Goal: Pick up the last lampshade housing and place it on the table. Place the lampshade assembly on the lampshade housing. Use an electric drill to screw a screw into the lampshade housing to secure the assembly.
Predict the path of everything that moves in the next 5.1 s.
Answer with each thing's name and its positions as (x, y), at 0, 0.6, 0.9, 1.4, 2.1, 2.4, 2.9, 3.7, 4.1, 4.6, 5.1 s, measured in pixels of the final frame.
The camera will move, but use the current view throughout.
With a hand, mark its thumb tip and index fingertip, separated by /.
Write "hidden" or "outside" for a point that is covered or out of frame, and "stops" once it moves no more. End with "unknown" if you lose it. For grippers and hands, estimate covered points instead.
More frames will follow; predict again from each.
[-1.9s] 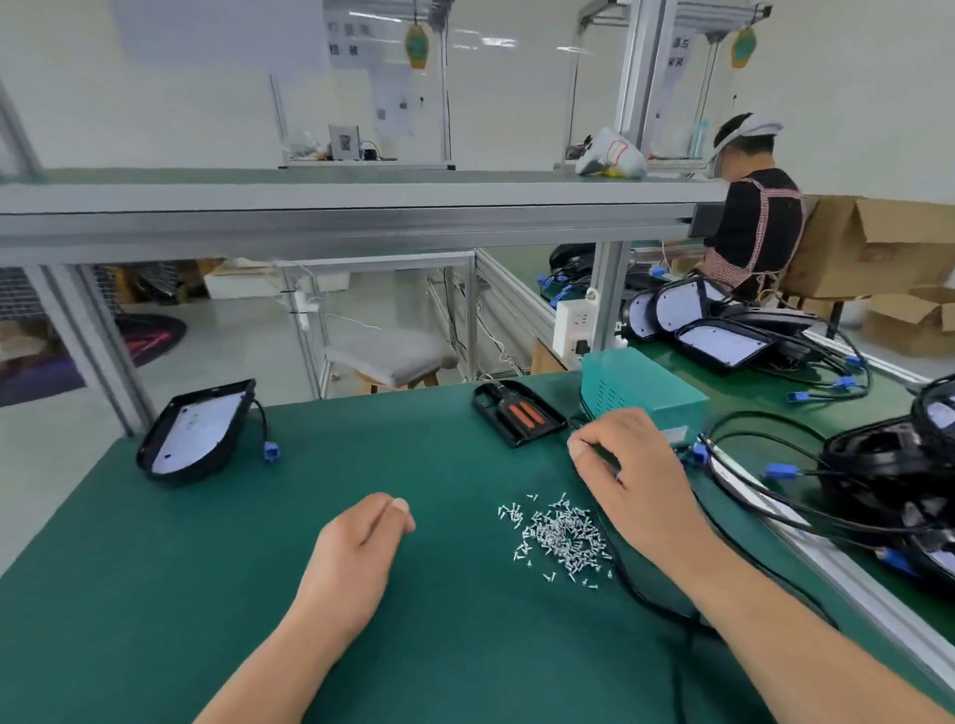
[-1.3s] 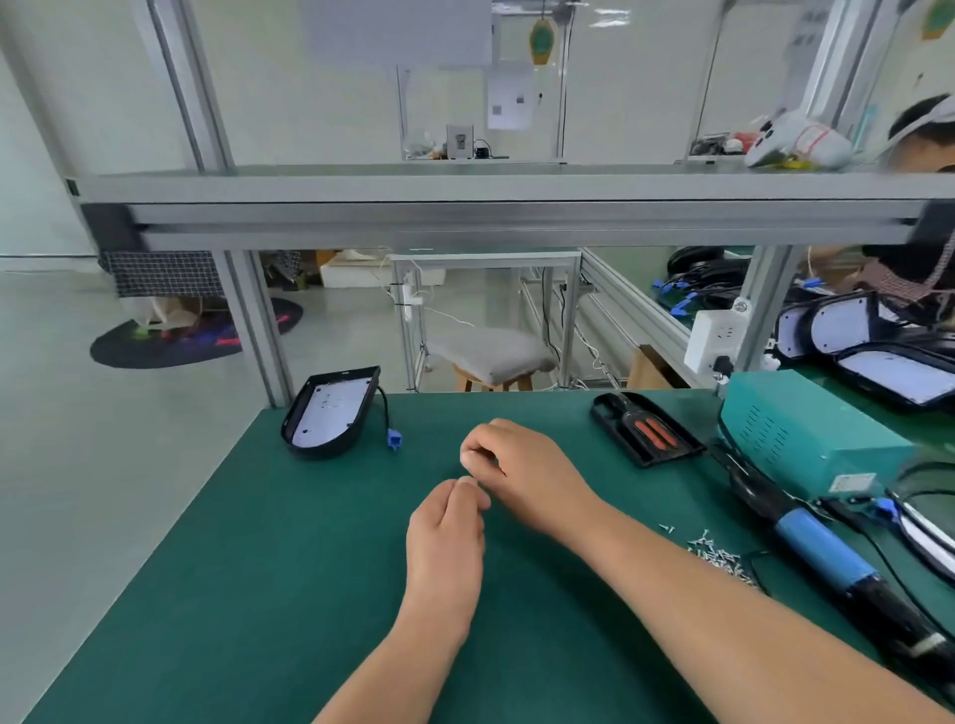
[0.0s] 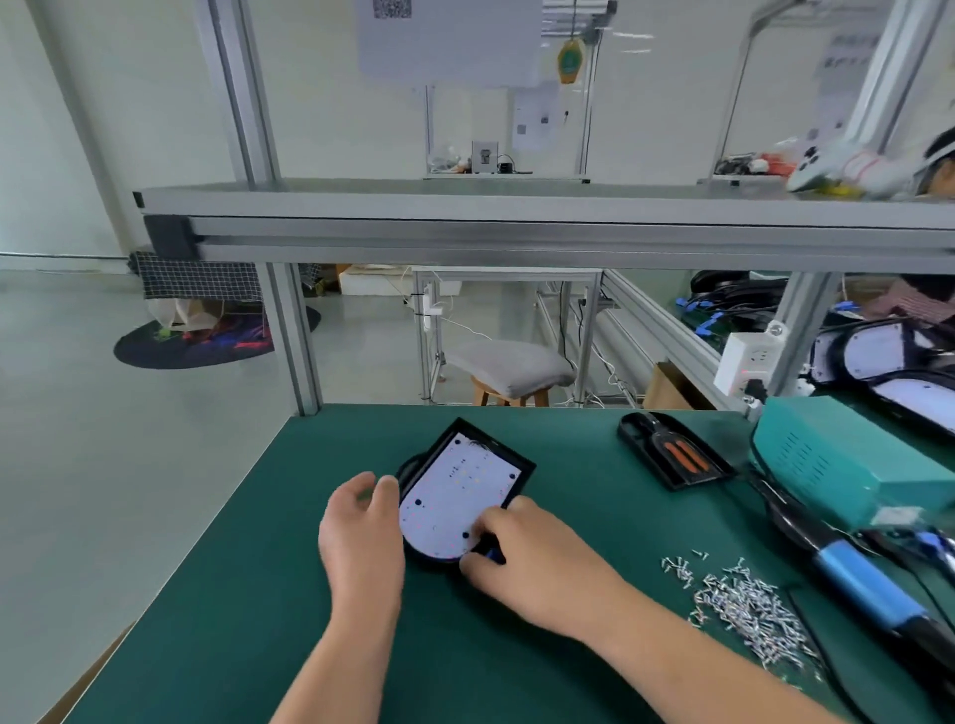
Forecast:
black lampshade housing with white LED board and blue plug: (460, 494) (557, 589) (565, 607) (593, 617) (602, 656) (600, 652) (610, 678) outside stops
black lampshade insert with two orange strips: (675, 449) (675, 449) (675, 449) (667, 444) (608, 571) (611, 615) (622, 651) outside stops
blue and black electric screwdriver: (870, 587) (870, 587) (870, 587) hidden hidden hidden hidden (876, 577) (874, 573) (903, 514) (786, 485)
left hand: (380, 486)/(383, 491) (504, 520)/(494, 531) (511, 534)/(496, 556) (529, 541)/(498, 566) (485, 480)/(523, 547) (532, 533)/(526, 555) (533, 565)/(527, 574) (511, 531)/(526, 531) (519, 518)/(531, 532) (526, 539)/(536, 534) (550, 568)/(553, 554)
right hand: (462, 555)/(469, 531) (516, 711)/(524, 666) (641, 490)/(647, 501) (651, 470)/(692, 460) (669, 631)/(611, 517) (668, 661)/(597, 556) (645, 668)/(598, 594) (816, 575)/(855, 548) (830, 569)/(863, 556) (832, 492)/(839, 482) (775, 418)/(773, 430)

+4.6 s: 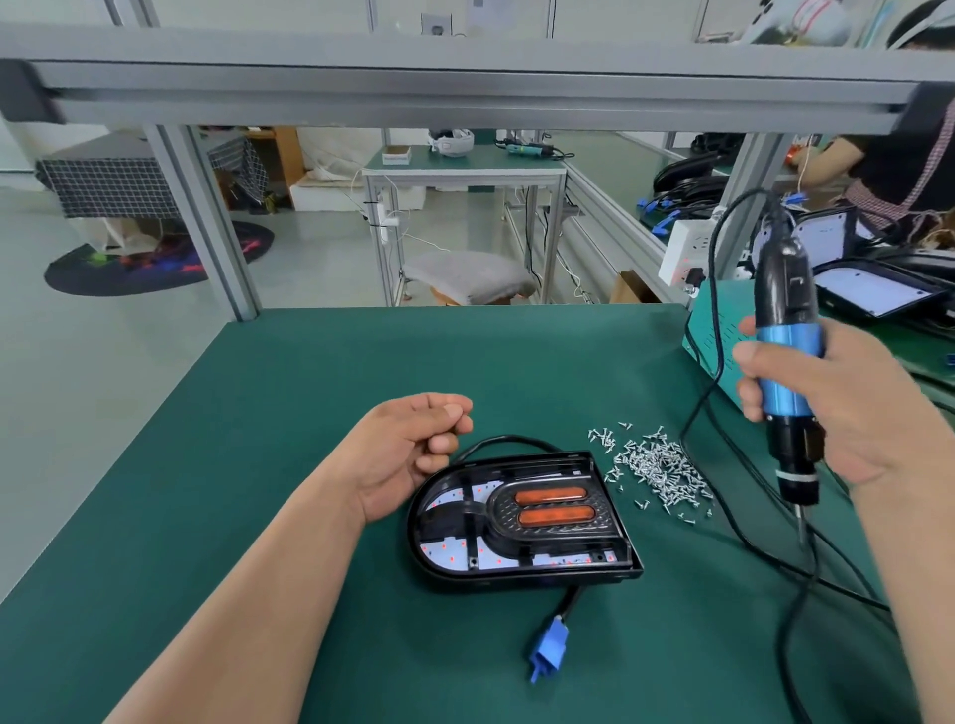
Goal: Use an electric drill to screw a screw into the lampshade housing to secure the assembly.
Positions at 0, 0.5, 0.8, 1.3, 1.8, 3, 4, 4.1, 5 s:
black lampshade housing with white LED board and blue plug: (522, 525) (522, 525) (522, 525) (522, 525) (522, 525) (553, 531) (547, 532) (547, 533) (550, 546)
black lampshade insert with two orange strips: (531, 517) (531, 517) (531, 517) (531, 517) (531, 517) (562, 519) (554, 520) (553, 521) (558, 533)
blue and black electric screwdriver: (789, 366) (690, 346) (664, 366) (662, 362) (650, 361) (722, 359) (679, 351) (673, 351) (711, 351)
small silver screw: hidden hidden hidden (502, 437) (505, 443) (589, 476) (591, 478) (590, 479) (596, 486)
left hand: (457, 416)/(467, 412) (477, 439)/(480, 427) (491, 444)/(496, 433) (499, 449)/(500, 433) (504, 462)/(501, 445) (514, 483)/(496, 493) (517, 484)/(497, 493) (517, 485)/(496, 494) (524, 488)/(501, 501)
right hand: (732, 351)/(740, 344) (685, 282)/(683, 295) (664, 312)/(657, 326) (662, 311)/(655, 321) (647, 308)/(646, 319) (721, 301)/(704, 314) (657, 293)/(643, 307) (645, 294)/(643, 309) (690, 321)/(665, 303)

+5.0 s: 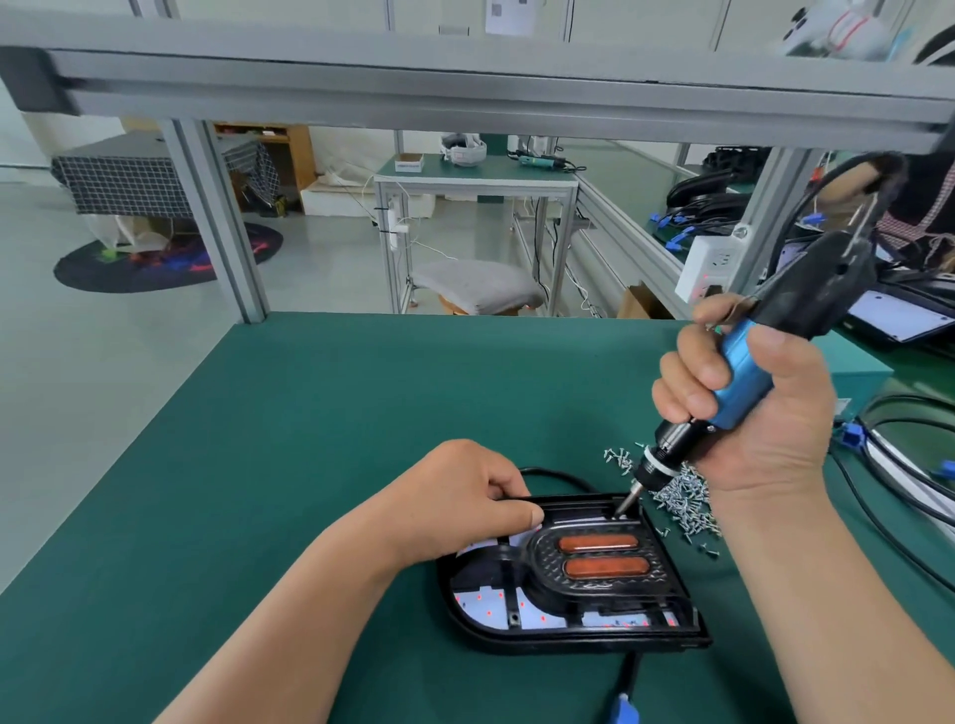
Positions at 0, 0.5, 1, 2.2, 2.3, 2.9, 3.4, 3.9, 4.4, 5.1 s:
blue and black electric screwdriver: (745, 373) (747, 368) (731, 386) (708, 373) (707, 373) (697, 374) (686, 376) (696, 377) (699, 379) (690, 379)
small silver screw: hidden hidden hidden (508, 447) (514, 450) (524, 459) stops
left hand: (539, 511)/(513, 523) (539, 520)/(511, 528) (467, 466)/(498, 458) (502, 457)/(510, 447) (506, 459)/(513, 450) (516, 468)/(523, 457) (521, 462)/(524, 450) stops
right hand: (727, 341)/(699, 321) (735, 333)/(696, 312) (744, 328)/(722, 333) (723, 317)/(704, 323) (723, 316)/(704, 321) (711, 312)/(694, 319) (725, 309)/(690, 328) (739, 312)/(700, 330) (744, 313)/(707, 334) (733, 311)/(696, 332)

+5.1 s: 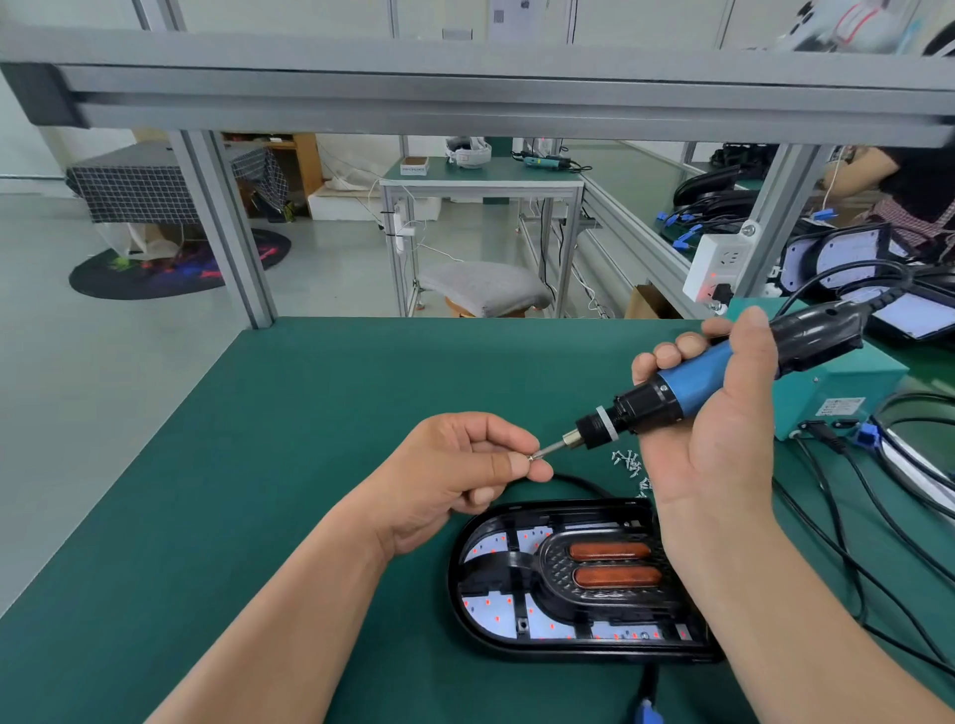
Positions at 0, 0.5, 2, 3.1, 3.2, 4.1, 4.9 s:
blue and black electric screwdriver: (698, 381) (694, 385) (606, 397) (681, 394) (679, 394) (681, 401) (707, 390)
left hand: (523, 468)/(526, 453) (522, 470)/(535, 451) (509, 509)/(496, 524) (458, 454)/(490, 444) (467, 444)/(494, 438) (496, 449)/(514, 451) (516, 478)/(531, 470)
right hand: (741, 311)/(704, 333) (747, 316)/(701, 338) (584, 362)/(562, 362) (689, 337)/(670, 332) (687, 338)/(668, 333) (688, 342)/(671, 340) (727, 329)/(707, 334)

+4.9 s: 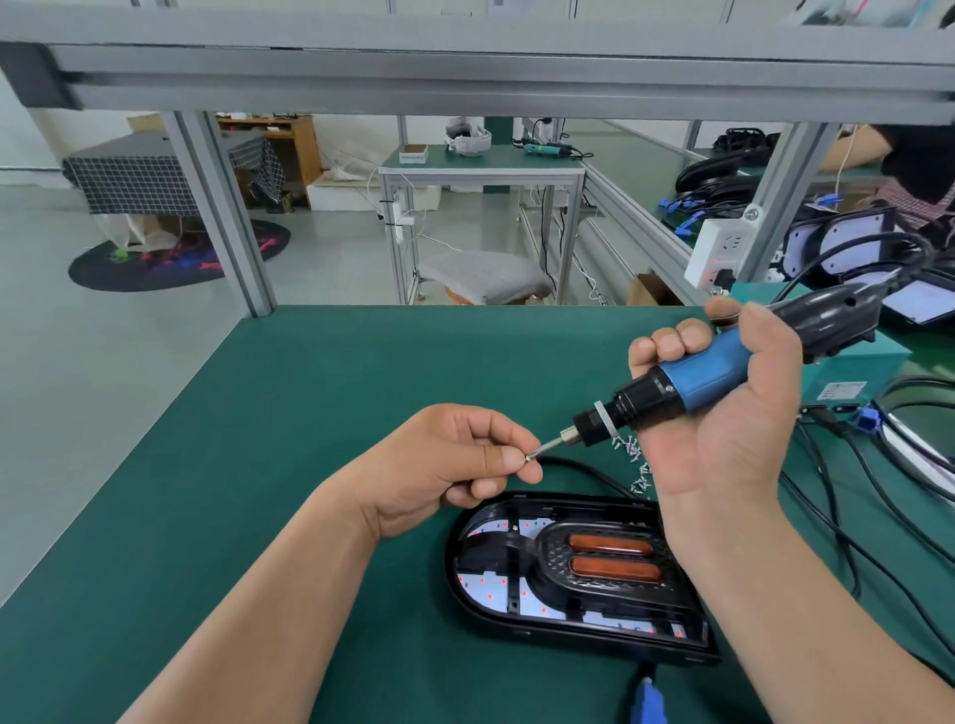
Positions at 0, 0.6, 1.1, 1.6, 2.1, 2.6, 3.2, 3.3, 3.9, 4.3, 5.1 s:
black lampshade housing with white LED board and blue plug: (577, 579) (577, 579) (577, 579) (577, 579) (577, 579) (579, 582) (574, 590) (572, 592) (573, 605) (573, 604) (575, 593)
black lampshade insert with two orange strips: (586, 564) (586, 564) (586, 564) (586, 564) (586, 564) (589, 567) (583, 572) (582, 574) (584, 586) (584, 583) (584, 578)
blue and black electric screwdriver: (707, 372) (701, 373) (692, 369) (699, 363) (707, 364) (648, 389) (621, 411) (614, 418) (614, 427) (643, 410) (706, 383)
small silver screw: (528, 457) (527, 458) (523, 447) (526, 453) (526, 464) (521, 588) (500, 615) (499, 617) (489, 626) (504, 607) (501, 602)
left hand: (516, 461)/(532, 453) (518, 464)/(531, 453) (515, 451)/(523, 436) (519, 455)/(531, 440) (502, 435)/(524, 437) (521, 499)/(522, 495) (524, 501)/(523, 501) (527, 499)/(516, 507) (524, 505)/(510, 515) (530, 501)/(527, 504) (486, 448)/(514, 434)
right hand: (729, 310)/(708, 315) (721, 312)/(704, 318) (749, 305)/(699, 326) (727, 300)/(697, 296) (741, 298)/(702, 307) (650, 332)/(597, 338) (610, 364)/(558, 363) (601, 372)/(550, 370) (584, 413)/(537, 398) (631, 372)/(584, 345) (714, 327)/(696, 330)

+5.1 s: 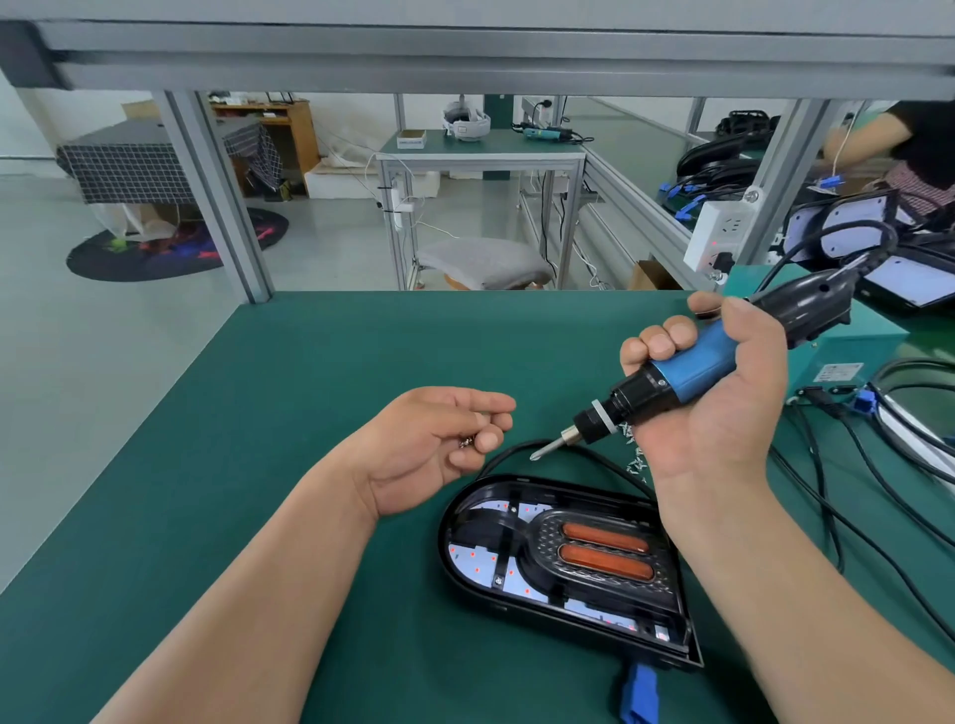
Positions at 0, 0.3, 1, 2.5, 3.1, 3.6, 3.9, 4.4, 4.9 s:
black lampshade housing with white LED board and blue plug: (570, 570) (570, 570) (570, 570) (570, 570) (570, 570) (569, 570) (538, 508) (519, 491) (519, 490)
black lampshade insert with two orange strips: (579, 555) (579, 555) (579, 555) (579, 555) (579, 555) (578, 554) (547, 499) (528, 480) (528, 479)
blue and black electric screwdriver: (701, 363) (698, 363) (710, 359) (717, 349) (734, 352) (743, 348) (761, 341) (780, 336) (790, 339)
small silver screw: (498, 578) (498, 578) (498, 578) (498, 578) (498, 578) (497, 580) (482, 545) (471, 530) (471, 528)
small silver screw: hidden hidden hidden (539, 436) (547, 426) (555, 429) (565, 435) (606, 487) (608, 501)
left hand: (483, 431)/(511, 416) (494, 410)/(508, 414) (509, 401)/(517, 419) (528, 448)/(539, 431) (518, 423)/(523, 429) (543, 498)/(530, 489) (501, 460)/(485, 458) (481, 444)/(465, 443) (481, 444)/(467, 444)
right hand: (710, 307)/(692, 310) (705, 305)/(687, 309) (723, 300)/(704, 305) (735, 285)/(720, 293) (757, 291)/(736, 305) (761, 286)/(741, 299) (773, 283)/(750, 291) (777, 282)/(747, 279) (811, 285)/(744, 283)

